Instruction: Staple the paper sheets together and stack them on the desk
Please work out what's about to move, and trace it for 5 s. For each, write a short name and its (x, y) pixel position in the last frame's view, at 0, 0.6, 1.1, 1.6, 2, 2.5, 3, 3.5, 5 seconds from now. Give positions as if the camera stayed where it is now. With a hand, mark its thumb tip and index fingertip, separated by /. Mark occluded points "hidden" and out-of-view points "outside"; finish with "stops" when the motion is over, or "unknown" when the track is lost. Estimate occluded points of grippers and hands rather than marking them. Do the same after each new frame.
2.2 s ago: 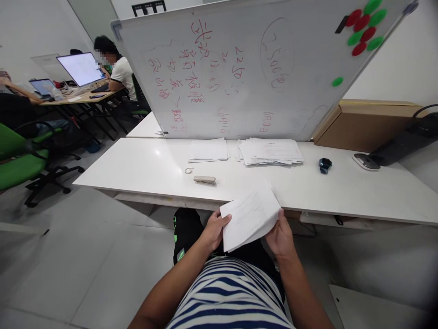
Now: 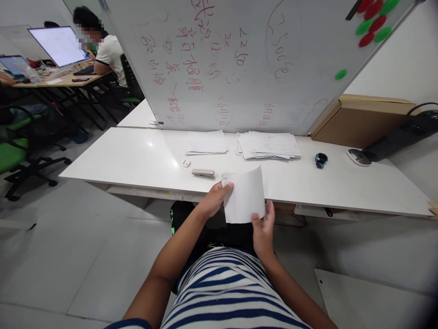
left hand: (233, 182)/(239, 181) (221, 178)/(222, 179) (219, 175)/(217, 177) (218, 175)/(217, 177) (214, 174)/(215, 174) (207, 173)/(210, 167) (209, 176)/(213, 170) (209, 176)/(213, 171) (212, 178)/(216, 173)
right hand: (254, 212)/(267, 199) (262, 210)/(261, 204) (265, 211)/(264, 210) (265, 210)/(264, 209) (266, 209)/(263, 209) (261, 205)/(258, 203) stops

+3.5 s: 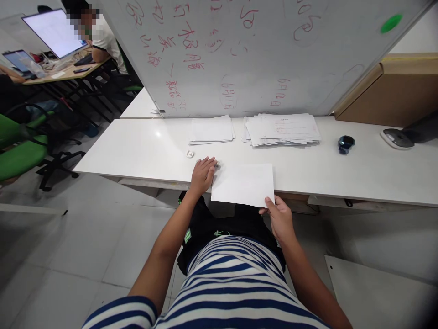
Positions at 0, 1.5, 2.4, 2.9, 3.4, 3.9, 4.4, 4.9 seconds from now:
plain white paper sheets: (243, 185) (244, 182) (245, 183) (244, 183) (244, 184) (255, 182) (260, 176) (251, 164)
left hand: (213, 168)/(218, 162) (217, 170)/(221, 164) (215, 169)/(220, 164) (214, 169)/(219, 164) (213, 168)/(218, 162) (218, 180)/(219, 173) (230, 175)/(230, 176) (234, 169)/(234, 168)
right hand: (267, 198)/(263, 195) (267, 197)/(264, 196) (266, 198)/(264, 195) (267, 197)/(264, 195) (268, 197)/(265, 195) (279, 198)/(276, 195) (274, 188)/(273, 182) (260, 172)/(259, 174)

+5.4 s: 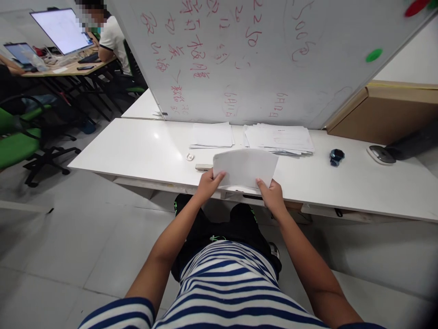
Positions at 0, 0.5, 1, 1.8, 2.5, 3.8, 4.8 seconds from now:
plain white paper sheets: (244, 169) (222, 132) (208, 133) stops
white paper sheets with red stamp: (283, 138) (283, 138) (283, 138) (282, 138) (286, 138) (251, 166) (256, 172)
beige stapler: (205, 167) (207, 172) (204, 177) (207, 173) (215, 179) (215, 166) (215, 166)
left hand: (221, 171)/(221, 171) (200, 164)/(201, 166) (201, 164)/(203, 169) (205, 167)/(207, 165) (216, 190)/(214, 177) (240, 173)/(242, 169) (235, 173)/(237, 170)
right hand: (258, 178)/(257, 177) (234, 142)/(237, 140) (219, 138)/(221, 135) (260, 143)/(267, 139) (261, 149)/(268, 141) (246, 183)/(240, 169) (273, 180)/(270, 177)

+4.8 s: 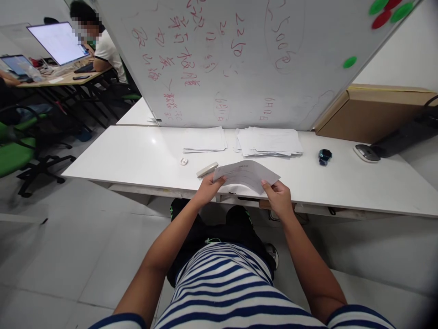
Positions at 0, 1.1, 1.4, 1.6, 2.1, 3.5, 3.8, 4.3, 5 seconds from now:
white paper sheets with red stamp: (246, 175) (259, 193) (258, 193) (259, 195) (255, 188) (259, 188) (248, 185) (248, 184) (241, 187)
left hand: (226, 177)/(228, 173) (250, 207)/(245, 182) (249, 203)/(244, 182) (255, 215)/(247, 185) (248, 200)/(243, 186) (245, 198)/(244, 186) (227, 183)/(225, 175) (244, 201)/(240, 184) (217, 176)/(213, 166)
right hand: (263, 181)/(261, 179) (249, 197)/(247, 197) (256, 196)/(253, 203) (255, 195)/(255, 207) (257, 200)/(251, 197) (254, 201)/(255, 205) (260, 202)/(257, 202) (270, 195)/(259, 199) (262, 199)/(264, 198)

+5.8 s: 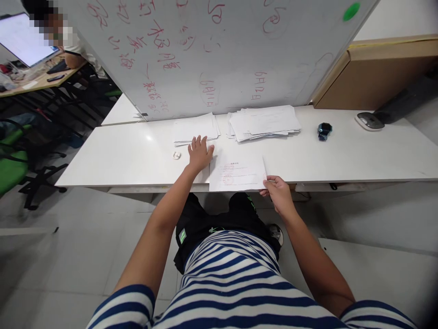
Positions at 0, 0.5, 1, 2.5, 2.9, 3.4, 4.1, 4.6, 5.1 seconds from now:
white paper sheets with red stamp: (237, 173) (239, 172) (241, 172) (240, 174) (239, 175) (238, 173) (239, 172) (238, 174) (254, 177)
beige stapler: (205, 155) (206, 154) (206, 155) (207, 156) (206, 156) (207, 156) (207, 156) (202, 158) (198, 161)
left hand: (211, 146)/(207, 138) (212, 147)/(211, 139) (214, 149)/(213, 142) (213, 149)/(212, 142) (213, 149)/(212, 143) (213, 150)/(213, 143) (214, 149)/(214, 143) (196, 148)/(200, 145) (219, 184)/(219, 177)
right hand: (263, 180)/(265, 178) (264, 179)/(265, 177) (265, 179)/(267, 178) (265, 182)/(267, 180) (264, 182)/(266, 181) (265, 182)/(267, 181) (264, 183)/(266, 183) (266, 184)/(268, 183) (282, 189)/(286, 185)

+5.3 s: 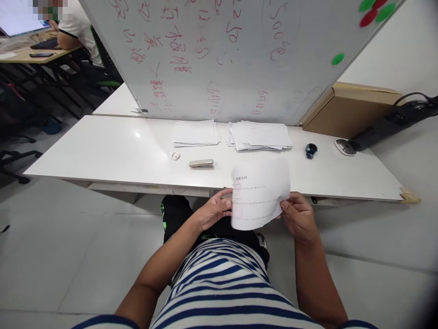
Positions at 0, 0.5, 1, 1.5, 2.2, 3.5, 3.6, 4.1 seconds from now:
white paper sheets with red stamp: (259, 194) (245, 182) (232, 172) (230, 170) hidden (192, 133) stops
left hand: (232, 202)/(236, 191) (219, 185)/(218, 179) (216, 175)/(216, 172) (201, 172)/(197, 163) (187, 163)/(187, 161) (191, 165)/(190, 166) stops
right hand: (282, 202)/(282, 199) (262, 192)/(263, 190) (249, 183)/(246, 183) (246, 178)/(246, 184) unknown

